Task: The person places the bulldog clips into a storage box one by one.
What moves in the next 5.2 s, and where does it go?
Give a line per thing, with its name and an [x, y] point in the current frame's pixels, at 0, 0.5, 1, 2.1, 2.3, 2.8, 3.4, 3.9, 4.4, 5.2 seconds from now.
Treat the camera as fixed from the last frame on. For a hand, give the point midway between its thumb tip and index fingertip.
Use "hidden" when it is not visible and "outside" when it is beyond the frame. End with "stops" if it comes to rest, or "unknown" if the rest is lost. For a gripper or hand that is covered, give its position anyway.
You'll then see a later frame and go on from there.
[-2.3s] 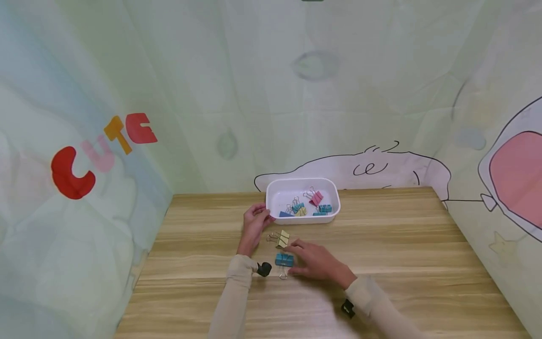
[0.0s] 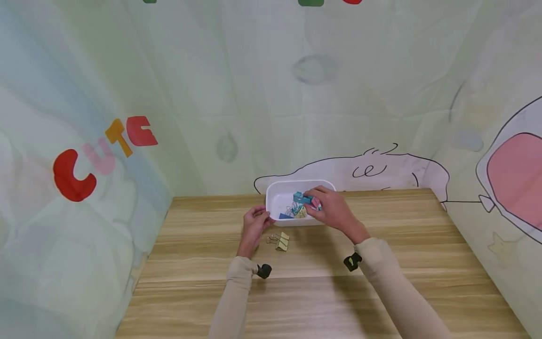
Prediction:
large teal bulldog clip: [302, 199] [309, 189] [311, 206] stops
large yellow bulldog clip: [282, 241] [282, 241] [282, 241] [282, 241] [282, 241] [282, 242] [286, 244] [286, 234] [298, 207] [313, 195]
right hand: [294, 201] [300, 191] [298, 191] [269, 234] [267, 237] [268, 242] [271, 244] [274, 233] [285, 209] [297, 196]

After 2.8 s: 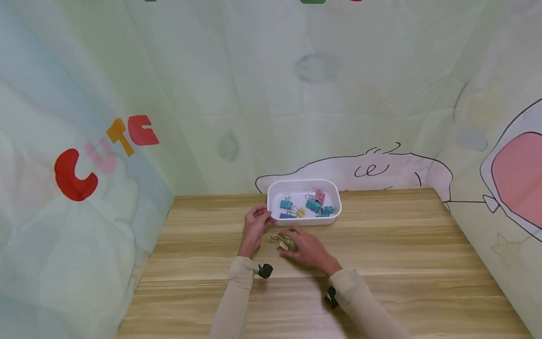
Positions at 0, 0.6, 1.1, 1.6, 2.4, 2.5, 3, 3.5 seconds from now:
large yellow bulldog clip: [284, 242] [287, 244] [287, 234] [300, 207] [314, 195] [314, 195] [315, 195] [305, 214]
right hand: [269, 241] [272, 244] [276, 233] [287, 208] [298, 196] stops

